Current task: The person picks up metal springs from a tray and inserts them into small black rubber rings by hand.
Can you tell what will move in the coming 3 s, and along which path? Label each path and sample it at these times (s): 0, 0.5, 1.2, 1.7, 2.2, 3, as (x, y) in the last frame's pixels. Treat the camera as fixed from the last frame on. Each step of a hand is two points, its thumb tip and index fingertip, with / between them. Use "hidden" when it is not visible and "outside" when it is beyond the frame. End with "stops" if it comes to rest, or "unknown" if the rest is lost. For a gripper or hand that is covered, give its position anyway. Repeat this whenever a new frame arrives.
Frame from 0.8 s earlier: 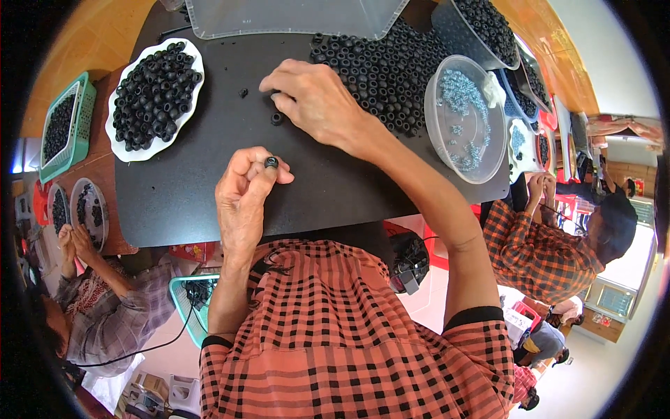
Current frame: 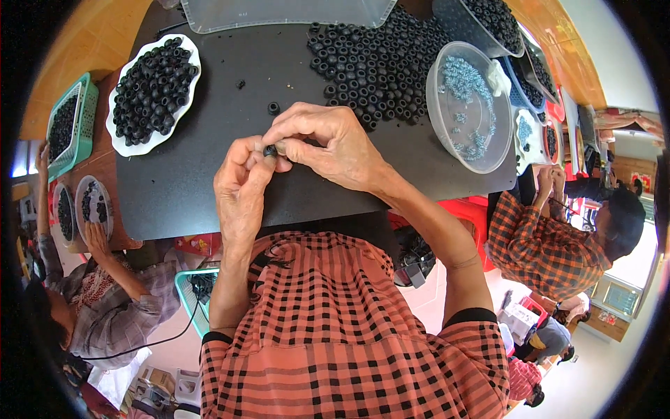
black rubber ring: (270, 151) (271, 153) (270, 147) (272, 147) (275, 148) (511, 11)
right hand: (284, 145)/(268, 143) (285, 151)/(275, 143) (282, 153)/(268, 134) (281, 159)/(273, 139) (278, 158)/(271, 135) (496, 1)/(500, 0)

